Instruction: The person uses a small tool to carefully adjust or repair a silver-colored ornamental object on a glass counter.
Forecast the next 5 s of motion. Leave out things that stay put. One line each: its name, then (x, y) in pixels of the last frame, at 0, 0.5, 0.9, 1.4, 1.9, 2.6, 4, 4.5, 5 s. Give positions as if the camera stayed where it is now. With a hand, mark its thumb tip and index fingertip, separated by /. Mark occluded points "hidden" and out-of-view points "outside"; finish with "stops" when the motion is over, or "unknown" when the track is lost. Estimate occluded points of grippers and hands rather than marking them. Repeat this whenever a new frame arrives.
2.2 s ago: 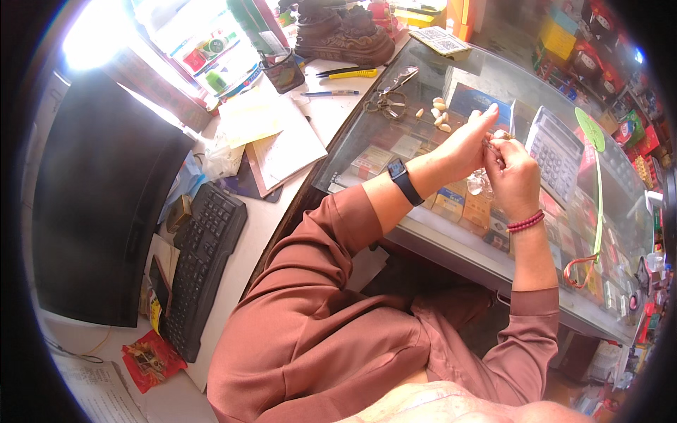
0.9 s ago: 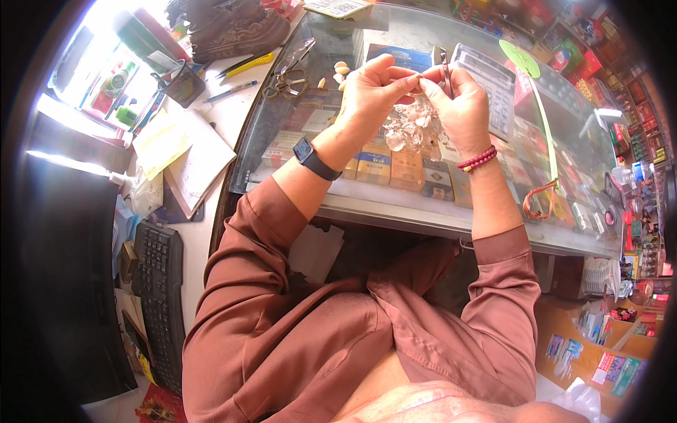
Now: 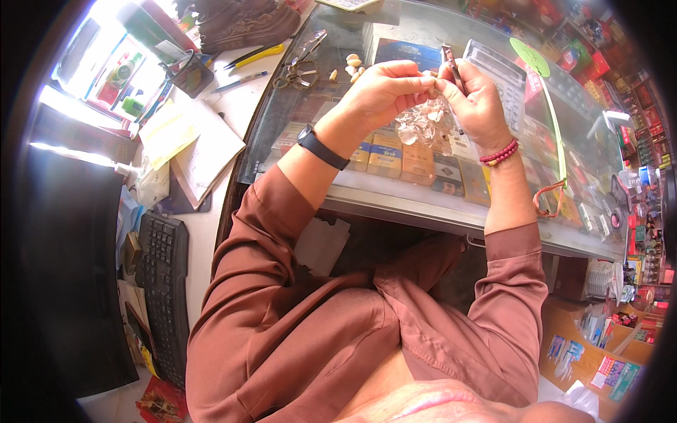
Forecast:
small dark metal knife: (453, 68) (438, 85) (451, 65) (451, 66) (451, 65) (451, 68) (451, 65) (461, 62) (446, 75)
garlic clove: (431, 76) (418, 68) (433, 74) (435, 80) (435, 79) (422, 74) (436, 79) (417, 68) (427, 76)
left hand: (424, 76)/(428, 76) (408, 61)/(403, 63) (424, 71)/(429, 71) (432, 83)/(426, 85) (436, 81)/(432, 74) (415, 65)/(401, 64) (431, 79)/(428, 77) (407, 62)/(401, 62) (419, 71)/(415, 71)
right hand: (440, 82)/(442, 84) (428, 93)/(427, 86) (443, 76)/(441, 81) (442, 78)/(440, 84) (443, 77)/(441, 85) (440, 78)/(440, 81) (444, 78)/(440, 84) (450, 78)/(447, 81) (435, 82)/(438, 79)

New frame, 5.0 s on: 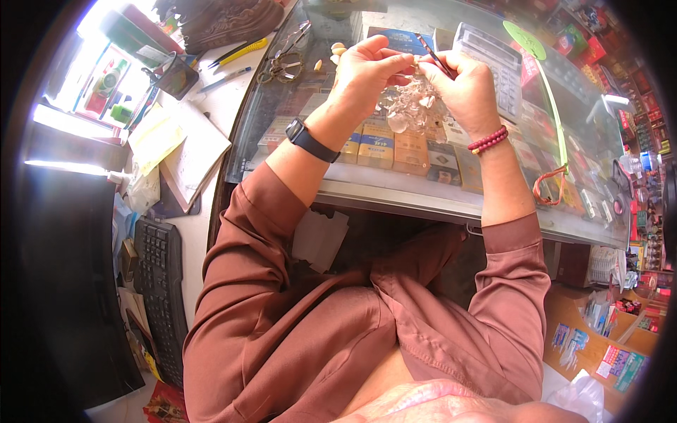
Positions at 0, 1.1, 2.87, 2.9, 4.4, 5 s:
right hand: (424, 66)/(427, 63) (431, 66)/(432, 62) (428, 66)/(426, 68) (428, 67)/(426, 68) (433, 61)/(428, 69) (438, 62)/(436, 63)

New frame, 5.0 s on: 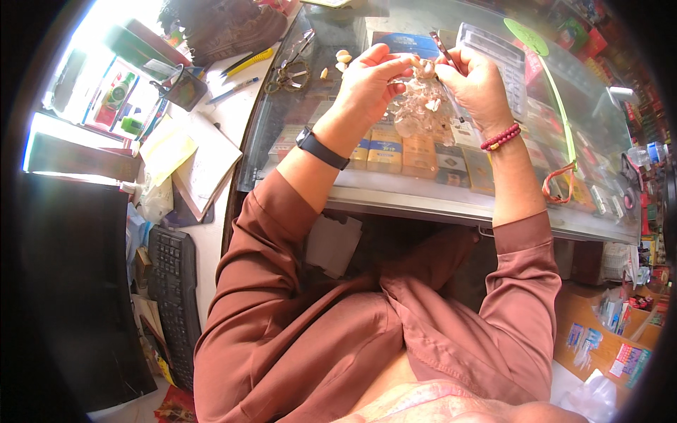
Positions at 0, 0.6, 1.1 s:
small dark metal knife: (445, 53) (459, 45) (458, 44)
left hand: (405, 57)/(394, 60) (334, 53)/(323, 43) (360, 69)/(351, 61)
right hand: (441, 65)/(440, 66) (453, 54)/(452, 57) (453, 52)/(454, 53)

